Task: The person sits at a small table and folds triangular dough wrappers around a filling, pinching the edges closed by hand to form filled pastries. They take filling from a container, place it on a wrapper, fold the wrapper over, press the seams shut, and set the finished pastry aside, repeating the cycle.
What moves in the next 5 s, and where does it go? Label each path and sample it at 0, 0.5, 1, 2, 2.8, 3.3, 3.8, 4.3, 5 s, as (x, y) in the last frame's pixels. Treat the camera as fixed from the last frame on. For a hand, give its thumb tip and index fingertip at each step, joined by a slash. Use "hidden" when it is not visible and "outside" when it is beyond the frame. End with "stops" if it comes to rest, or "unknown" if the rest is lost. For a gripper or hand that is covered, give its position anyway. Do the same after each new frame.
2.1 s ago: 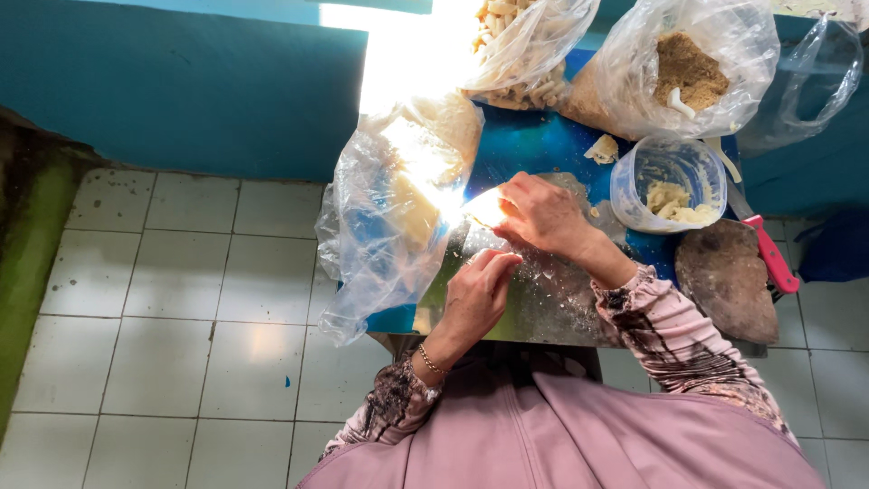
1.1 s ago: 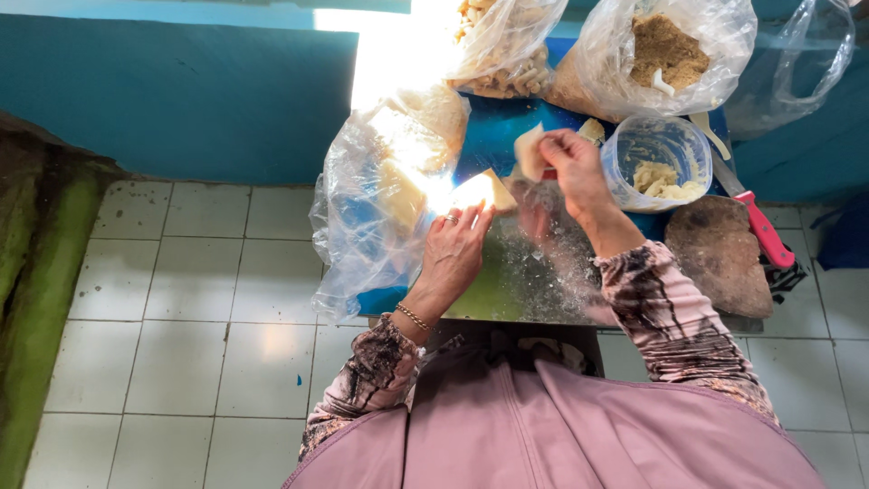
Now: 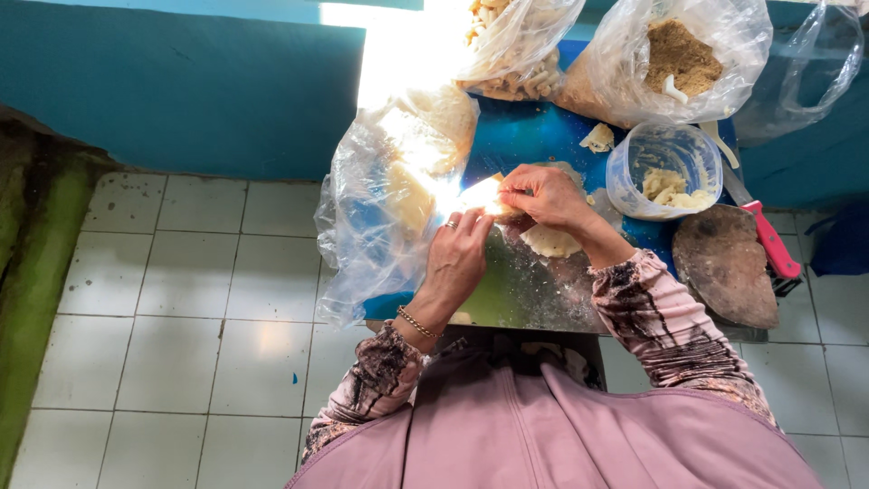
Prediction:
triangular dough wrapper: (489, 193) (539, 161) (537, 257) (554, 257) (546, 256) (541, 255) stops
triangular dough wrapper: hidden hidden hidden (489, 194) (520, 224) (480, 245) (482, 249) (484, 251) (509, 261)
triangular dough wrapper: hidden hidden hidden (489, 196) (516, 226) (479, 253) (481, 258) (484, 261) (505, 264)
left hand: (476, 236)/(488, 215) (473, 240)/(487, 216) (474, 240)/(486, 219) (481, 238)/(493, 213) (510, 234)/(509, 228) (475, 247)/(480, 250) (478, 253)/(481, 256) (481, 255)/(483, 256) (505, 275)/(505, 270)
right hand: (501, 195)/(502, 191) (555, 150)/(549, 147) (548, 284)/(542, 262) (504, 193)/(501, 190) (520, 239)/(522, 228) (554, 250)/(558, 238) (520, 265)/(529, 261) (527, 260)/(533, 252) (517, 279)/(524, 268)

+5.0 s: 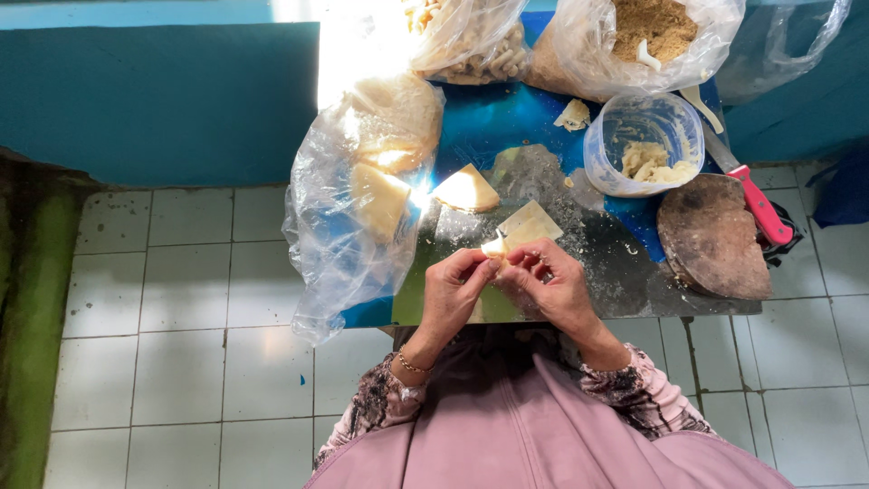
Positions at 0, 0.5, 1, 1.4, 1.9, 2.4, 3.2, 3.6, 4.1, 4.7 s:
triangular dough wrapper: (496, 250) (509, 259) (534, 264) (539, 249) (531, 260) stops
triangular dough wrapper: (494, 251) (504, 262) (518, 281) (466, 275) (470, 273) (470, 274) (503, 274) (529, 294) (525, 288) (535, 292)
left hand: (495, 262)/(495, 257) (502, 272)/(505, 263) (502, 280)/(503, 277) (457, 275)/(456, 274) (465, 276)/(464, 274) (466, 277)/(465, 275) (492, 294)/(495, 284) (513, 305)/(505, 300) (507, 292)/(501, 285) (508, 291)/(507, 286)
right hand: (507, 266)/(513, 253) (517, 275)/(516, 256) (538, 271)/(534, 262) (556, 264)/(556, 252) (523, 285)/(522, 265) (516, 279)/(520, 270) (542, 296)/(536, 268) (539, 294)/(541, 281) (529, 278)/(531, 266) (651, 208)/(659, 180)

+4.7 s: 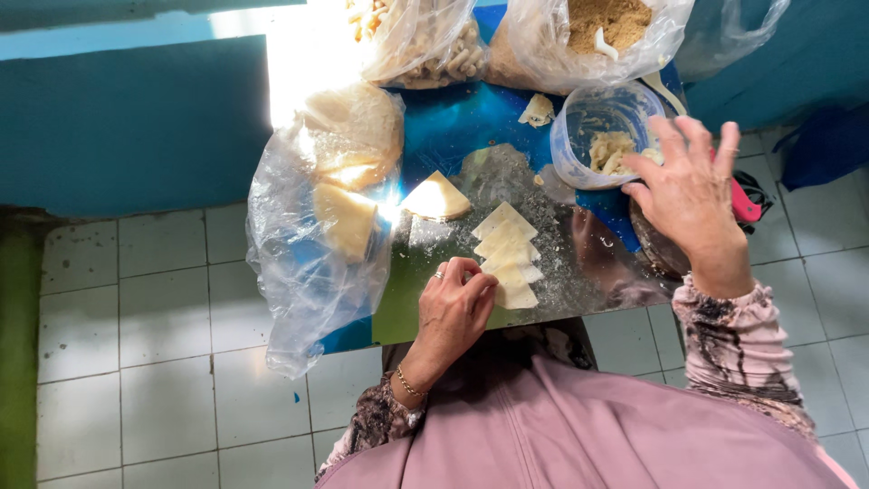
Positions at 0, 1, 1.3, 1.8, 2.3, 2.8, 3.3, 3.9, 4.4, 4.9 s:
right hand: (625, 193)/(630, 164) (608, 179)/(614, 155) (599, 184)/(609, 148) (550, 279)/(514, 261) (550, 226)/(511, 210) (547, 248)/(519, 233) (546, 275)/(513, 260) (548, 210)/(506, 200) (547, 279)/(507, 266) (552, 179)/(505, 172)

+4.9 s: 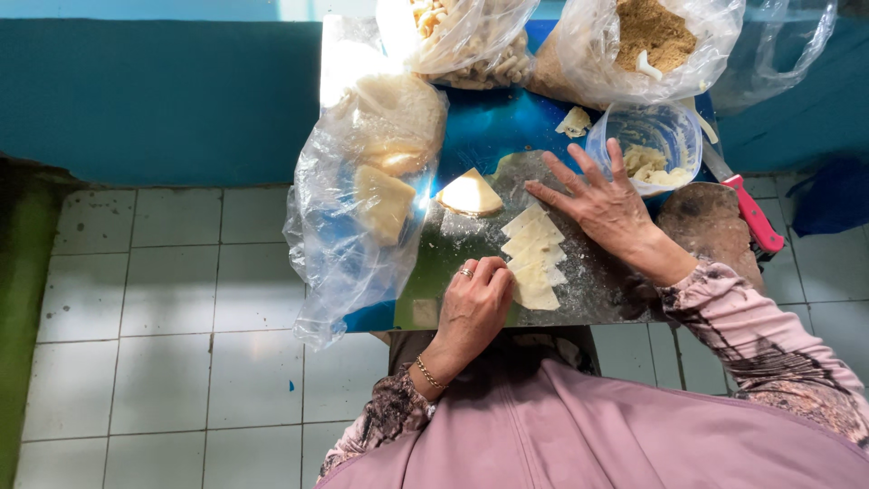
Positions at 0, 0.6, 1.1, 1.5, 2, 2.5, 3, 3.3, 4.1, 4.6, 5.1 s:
small white plastic spoon: (648, 67) (648, 67) (648, 67) (648, 67) (648, 67) (648, 67) (648, 67) (643, 68) (646, 59) (655, 57) (659, 52)
right hand: (573, 195)/(529, 183) (579, 218)/(548, 197) (622, 200)/(624, 191) (633, 201)/(651, 175) (606, 234)/(634, 187) (612, 237)/(660, 190) (644, 214)/(657, 201) (653, 76)/(670, 69) (676, 50)/(661, 58) (680, 58)/(673, 57) (681, 46)/(677, 45)

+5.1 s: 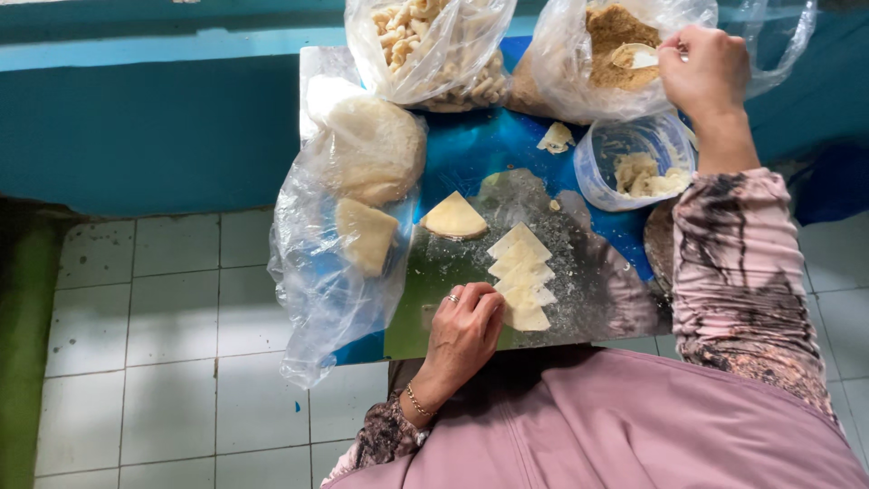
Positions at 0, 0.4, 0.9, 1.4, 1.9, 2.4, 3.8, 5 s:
small white plastic spoon: (641, 56) (564, 238) (537, 297) (544, 304) (671, 42) (627, 79) stops
left hand: (500, 308)/(498, 303) (495, 303)/(493, 296) (505, 319)/(517, 295) (505, 325)/(510, 302) (506, 312)/(506, 295) (496, 305)/(490, 302) (494, 321)/(491, 320) (514, 338)/(512, 328)
right hand: (665, 47)/(660, 46) (591, 227)/(585, 220) (553, 312)/(542, 291) (573, 306)/(569, 293) (714, 51)/(711, 49) (560, 309)/(568, 300) (538, 322)/(544, 306) (552, 331)/(538, 301)

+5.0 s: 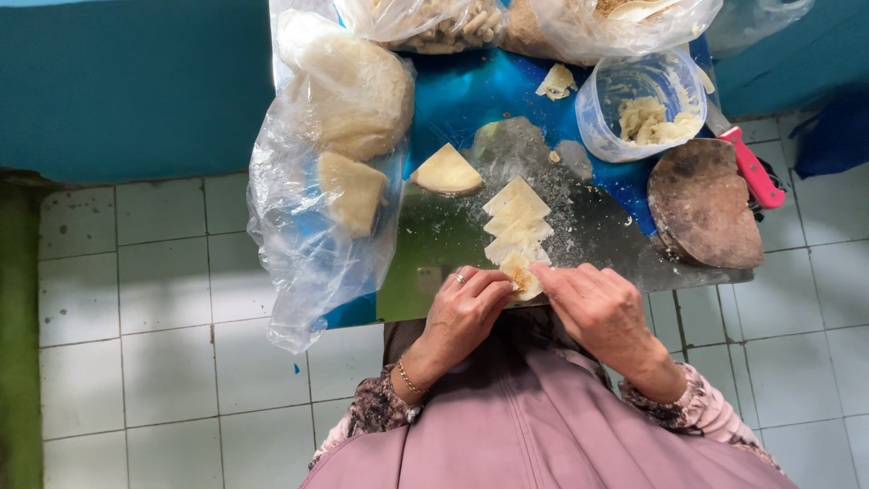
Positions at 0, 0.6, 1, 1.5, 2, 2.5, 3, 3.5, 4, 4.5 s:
left hand: (510, 298)/(509, 289) (512, 298)/(510, 289) (503, 292)/(507, 284) (506, 293)/(505, 290) (505, 283)/(504, 275) (508, 288)/(503, 285) (506, 273)/(502, 265) (507, 298)/(506, 293) (508, 297)/(504, 293) (514, 296)/(506, 294)
right hand: (548, 291)/(535, 261) (546, 289)/(551, 278) (526, 300)/(526, 280) (523, 295)/(527, 289) (518, 300)/(520, 291) (520, 294)/(523, 284) (517, 295)/(515, 284) (518, 295)/(521, 288) (518, 296)/(520, 289) (522, 303)/(527, 291)

